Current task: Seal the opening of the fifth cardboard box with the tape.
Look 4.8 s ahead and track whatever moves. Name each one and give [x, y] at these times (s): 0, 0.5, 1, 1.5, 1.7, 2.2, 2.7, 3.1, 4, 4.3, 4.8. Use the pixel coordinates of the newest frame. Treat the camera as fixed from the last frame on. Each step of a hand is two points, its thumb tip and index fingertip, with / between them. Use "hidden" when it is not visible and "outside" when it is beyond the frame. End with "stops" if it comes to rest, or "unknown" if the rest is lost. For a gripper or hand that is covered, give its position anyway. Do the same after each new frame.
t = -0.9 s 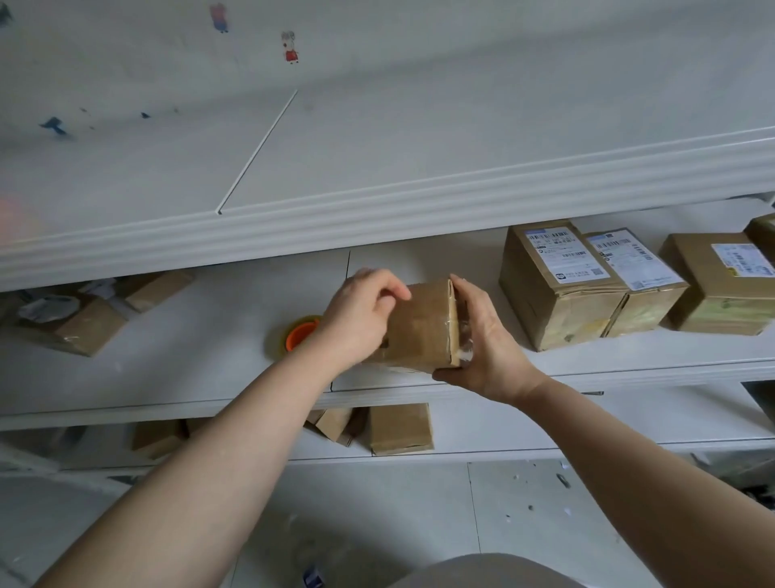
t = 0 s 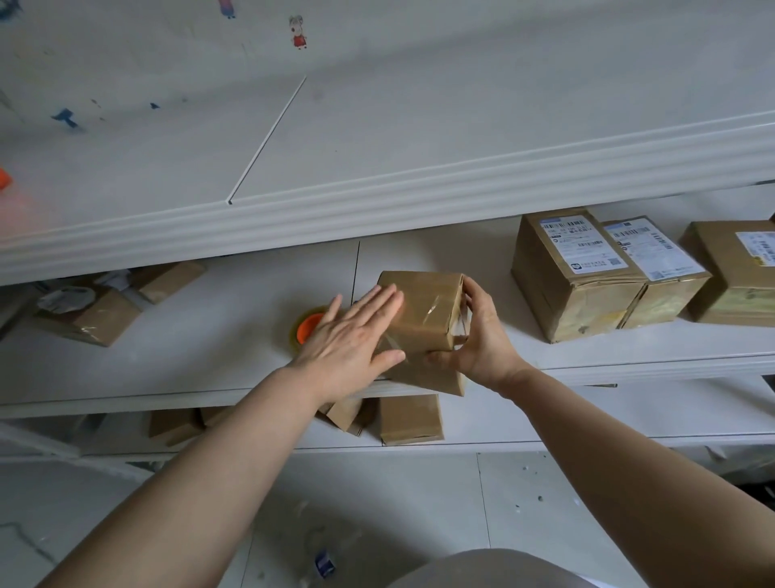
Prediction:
small brown cardboard box: [420, 330] [420, 331] [402, 331] [415, 308] [413, 315] [422, 309] [419, 313] [426, 310] [431, 309] [424, 308] [457, 315]
left hand: [403, 347]/[401, 287] [402, 317]/[417, 279] [414, 304]/[417, 305] [407, 282]/[417, 285] [416, 293]/[413, 296] [395, 293]/[401, 295] [411, 294]/[406, 297] [405, 311]/[408, 300] [411, 309]/[408, 304] [407, 319]/[407, 310] [395, 344]/[406, 333]
right hand: [422, 361]/[455, 278] [427, 364]/[452, 279] [415, 370]/[434, 276] [426, 347]/[443, 253] [427, 352]/[438, 262] [428, 345]/[451, 252] [427, 345]/[430, 259] [435, 346]/[428, 258] [441, 343]/[428, 256] [440, 343]/[431, 253] [458, 342]/[426, 267]

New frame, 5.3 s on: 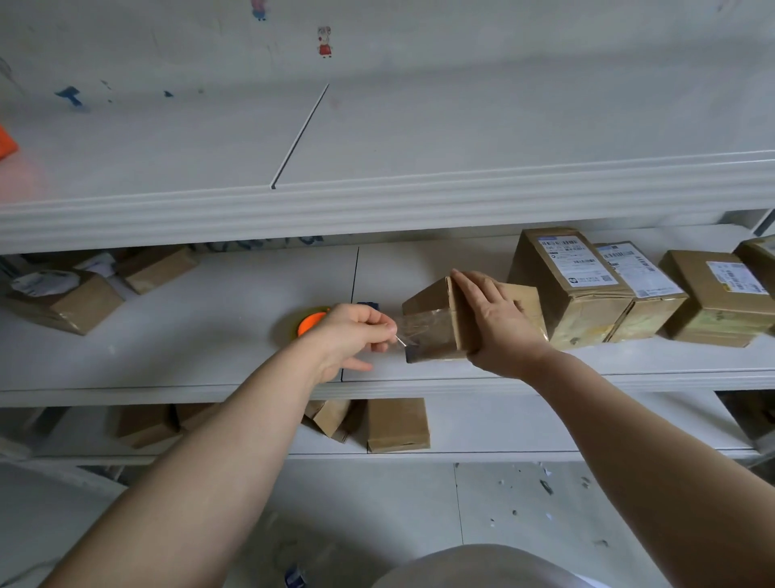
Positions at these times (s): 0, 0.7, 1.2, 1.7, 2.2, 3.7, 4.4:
small brown cardboard box: [466, 321] [451, 323] [438, 315] [450, 315] [445, 316] [458, 338] [449, 328]
left hand: [396, 333]/[396, 331] [393, 334]/[380, 316] [403, 321]/[376, 304] [452, 330]/[457, 278] [420, 344]/[460, 274] [415, 322]/[397, 323] [404, 332]/[402, 328]
right hand: [472, 352]/[456, 268] [452, 354]/[443, 269] [451, 348]/[457, 262] [445, 339]/[484, 266] [443, 339]/[478, 267] [501, 329]/[513, 327] [495, 331]/[521, 323]

